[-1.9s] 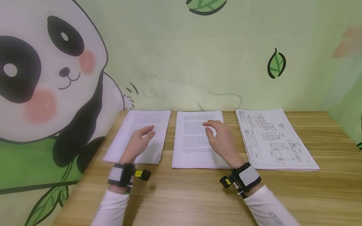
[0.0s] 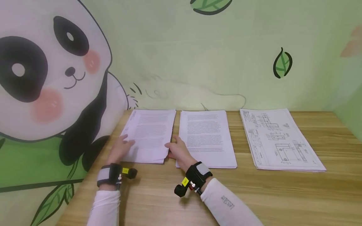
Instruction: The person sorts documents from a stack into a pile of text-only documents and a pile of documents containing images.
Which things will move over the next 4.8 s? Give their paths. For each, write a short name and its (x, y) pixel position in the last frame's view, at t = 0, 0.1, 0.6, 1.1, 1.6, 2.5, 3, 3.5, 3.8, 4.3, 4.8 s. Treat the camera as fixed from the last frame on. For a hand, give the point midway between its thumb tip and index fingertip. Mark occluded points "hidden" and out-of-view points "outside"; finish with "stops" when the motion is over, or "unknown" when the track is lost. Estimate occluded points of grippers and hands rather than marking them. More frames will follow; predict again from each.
text-only printed document: (149, 134) (150, 133) (156, 133) (161, 119) (188, 118) (206, 136) stops
left hand: (132, 136) (132, 136) (133, 135) (141, 128) (166, 123) (183, 135) (181, 139) (180, 138) (173, 132) (146, 125) (130, 132)
right hand: (169, 138) (170, 138) (171, 140) (180, 131) (206, 125) (222, 130) (221, 135) (221, 141) (219, 133) (199, 131) (176, 131)

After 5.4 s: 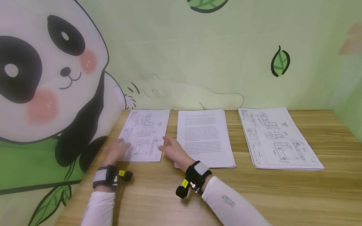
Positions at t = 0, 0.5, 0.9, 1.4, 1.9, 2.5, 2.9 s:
technical drawing with red stamp: (142, 134) (145, 134) (148, 134) (154, 131) (161, 114) (202, 110) hidden
left hand: (128, 139) (131, 140) (133, 139) (136, 136) (145, 126) (181, 121) unknown
right hand: (161, 139) (164, 136) (166, 136) (168, 136) (178, 126) (217, 121) unknown

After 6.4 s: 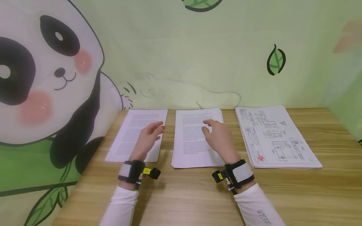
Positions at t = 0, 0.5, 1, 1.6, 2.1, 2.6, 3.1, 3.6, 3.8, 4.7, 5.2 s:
text-only printed document: (139, 134) (139, 134) (139, 134) (141, 134) (144, 135) (144, 136) (144, 137) (150, 136) (151, 137) (163, 116) (196, 118)
left hand: (162, 123) (136, 129) (124, 135) (124, 136) (124, 136) (124, 137) (122, 137) (127, 136) (128, 136) (142, 123) (171, 123)
right hand: (199, 124) (177, 129) (156, 143) (157, 140) (161, 140) (161, 139) (162, 139) (164, 140) (167, 141) (184, 126) (213, 121)

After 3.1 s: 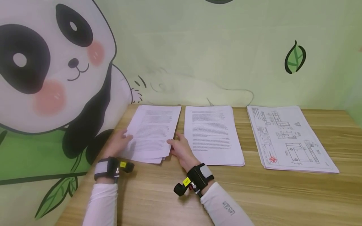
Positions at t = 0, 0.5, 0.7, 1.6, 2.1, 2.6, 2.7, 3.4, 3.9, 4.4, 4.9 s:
text-only printed document: (153, 131) (160, 131) (161, 132) (174, 111) (208, 114) (217, 132) (216, 133) (211, 133) stops
left hand: (131, 131) (136, 130) (137, 130) (152, 118) (182, 118) (193, 131) (192, 132) (185, 133) (183, 130) (166, 126) (145, 129)
right hand: (171, 134) (173, 135) (175, 137) (194, 123) (224, 118) (232, 131) (233, 131) (228, 129) (225, 126) (203, 121) (177, 129)

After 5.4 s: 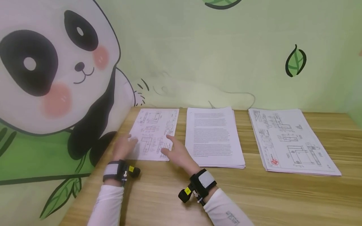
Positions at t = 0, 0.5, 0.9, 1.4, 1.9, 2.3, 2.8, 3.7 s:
technical drawing without red stamp: (153, 133) (153, 133) (152, 134) (155, 134) (157, 133) (160, 133) (161, 133) hidden
left hand: (134, 135) (127, 137) (132, 136) (136, 135) (137, 134) (139, 134) (140, 134) unknown
right hand: (164, 139) (160, 142) (166, 139) (171, 137) (169, 137) (170, 131) (175, 139) unknown

